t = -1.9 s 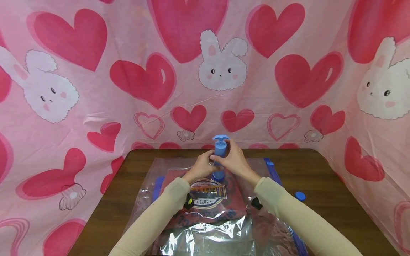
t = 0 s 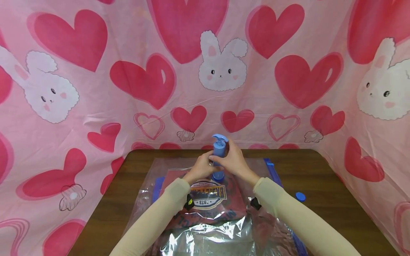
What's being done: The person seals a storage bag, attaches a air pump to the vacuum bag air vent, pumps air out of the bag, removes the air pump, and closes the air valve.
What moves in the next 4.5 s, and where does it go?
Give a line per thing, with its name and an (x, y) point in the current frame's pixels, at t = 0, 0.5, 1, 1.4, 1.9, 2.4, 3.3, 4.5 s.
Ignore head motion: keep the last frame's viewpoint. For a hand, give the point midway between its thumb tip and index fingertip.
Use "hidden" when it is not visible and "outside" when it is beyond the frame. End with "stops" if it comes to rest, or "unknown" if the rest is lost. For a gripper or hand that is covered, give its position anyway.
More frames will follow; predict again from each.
blue hand air pump: (219, 156) (220, 156) (220, 157) (220, 156) (220, 156) (221, 156) (225, 155) (241, 156)
left hand: (223, 162) (222, 162) (222, 162) (222, 162) (221, 161) (215, 160) (179, 160) (147, 173)
right hand: (217, 149) (220, 148) (219, 148) (219, 148) (220, 147) (221, 146) (227, 145) (243, 147)

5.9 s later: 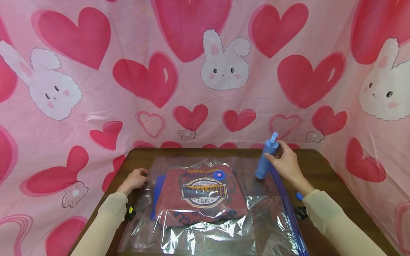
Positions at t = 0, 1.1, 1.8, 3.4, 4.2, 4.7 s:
blue hand air pump: (267, 156) (293, 156) (303, 159) stops
right hand: (272, 149) (301, 148) (311, 150) (312, 153) unknown

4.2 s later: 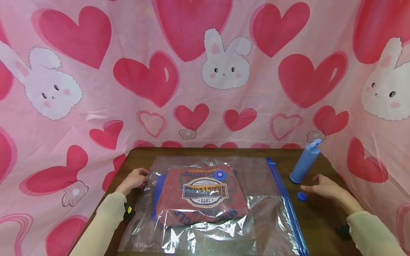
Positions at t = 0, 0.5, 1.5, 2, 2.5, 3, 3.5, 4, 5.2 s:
small round blue valve cap: (302, 196) (301, 196) (296, 189) (283, 179) (271, 172) (252, 168) (232, 169) (221, 172) (219, 174)

